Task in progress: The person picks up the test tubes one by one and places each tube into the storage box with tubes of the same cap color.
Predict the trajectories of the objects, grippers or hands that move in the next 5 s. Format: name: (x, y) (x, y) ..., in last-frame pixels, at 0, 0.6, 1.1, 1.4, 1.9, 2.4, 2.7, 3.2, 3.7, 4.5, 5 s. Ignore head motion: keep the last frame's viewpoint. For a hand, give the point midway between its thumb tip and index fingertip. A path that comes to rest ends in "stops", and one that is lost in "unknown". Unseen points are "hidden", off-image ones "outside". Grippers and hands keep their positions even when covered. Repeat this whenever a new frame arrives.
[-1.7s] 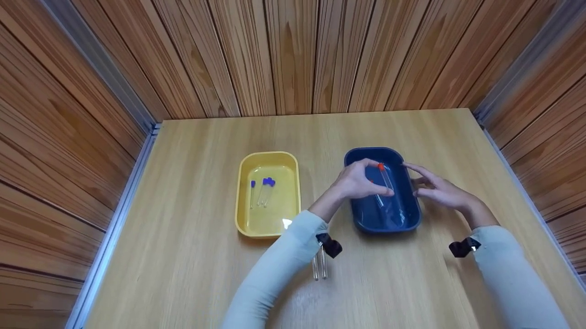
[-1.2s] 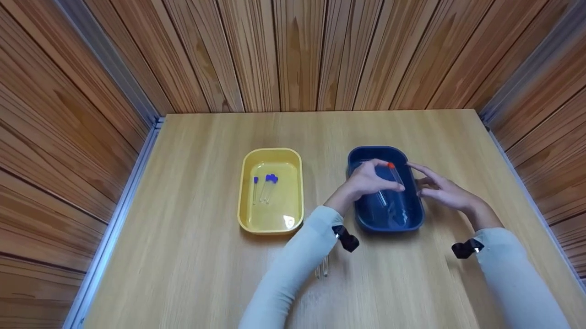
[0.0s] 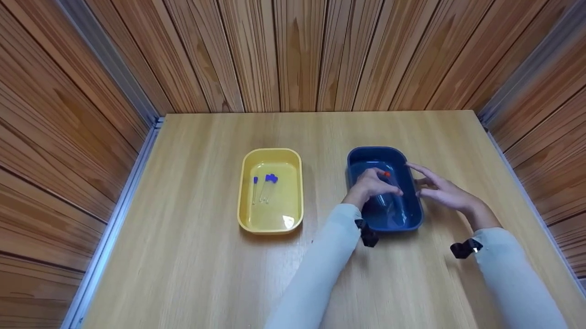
left hand: (397, 183) (397, 188) (395, 189) (395, 189) (397, 185) (402, 182) (403, 182) (386, 184) (368, 202) (349, 235) (338, 253)

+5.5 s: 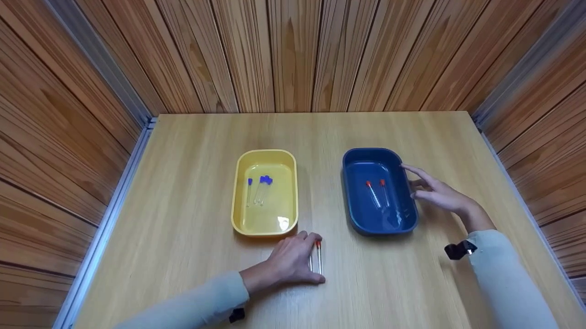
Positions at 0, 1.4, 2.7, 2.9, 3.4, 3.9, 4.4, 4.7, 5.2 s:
clear test tube with red cap: (320, 259) (331, 251) (369, 205) (373, 200) (386, 195) (392, 190) (398, 185) (398, 179) (387, 176)
left hand: (328, 261) (338, 252) (376, 203) (380, 199) (392, 193) (399, 187) (405, 183) (404, 177) (394, 174)

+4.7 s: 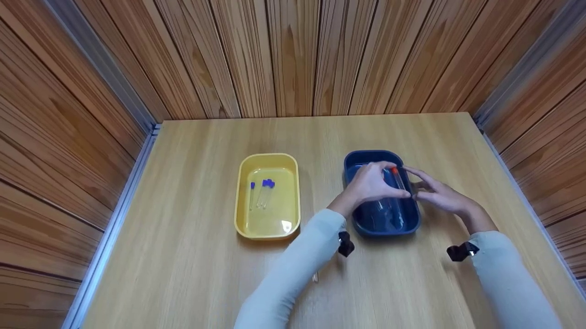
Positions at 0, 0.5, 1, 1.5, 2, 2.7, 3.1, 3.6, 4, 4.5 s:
clear test tube with red cap: (399, 180) (389, 178) (387, 181) (385, 181) (384, 185) stops
left hand: (405, 178) (396, 176) (393, 180) (393, 181) (392, 186) (392, 191) (388, 187) (391, 178) (392, 171) (395, 173)

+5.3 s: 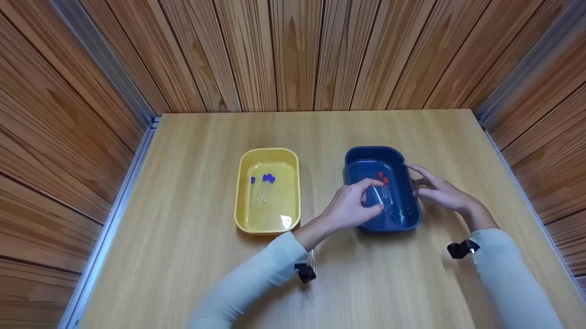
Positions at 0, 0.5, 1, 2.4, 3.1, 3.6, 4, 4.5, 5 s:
clear test tube with red cap: (313, 260) (313, 260) hidden (313, 258) (319, 257) (334, 247) (345, 228) (363, 212) (375, 197)
left hand: (387, 196) (374, 232) (349, 249) (323, 261) (327, 260) (342, 248) (353, 229) (371, 211) (382, 196)

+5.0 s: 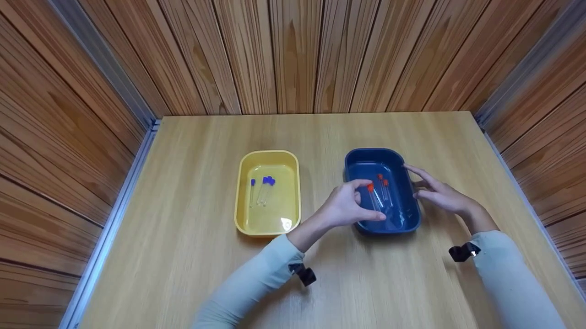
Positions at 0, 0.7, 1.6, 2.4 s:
clear test tube with red cap: (375, 199) (385, 183) (388, 169) hidden
left hand: (382, 198) (391, 182) (395, 169) unknown

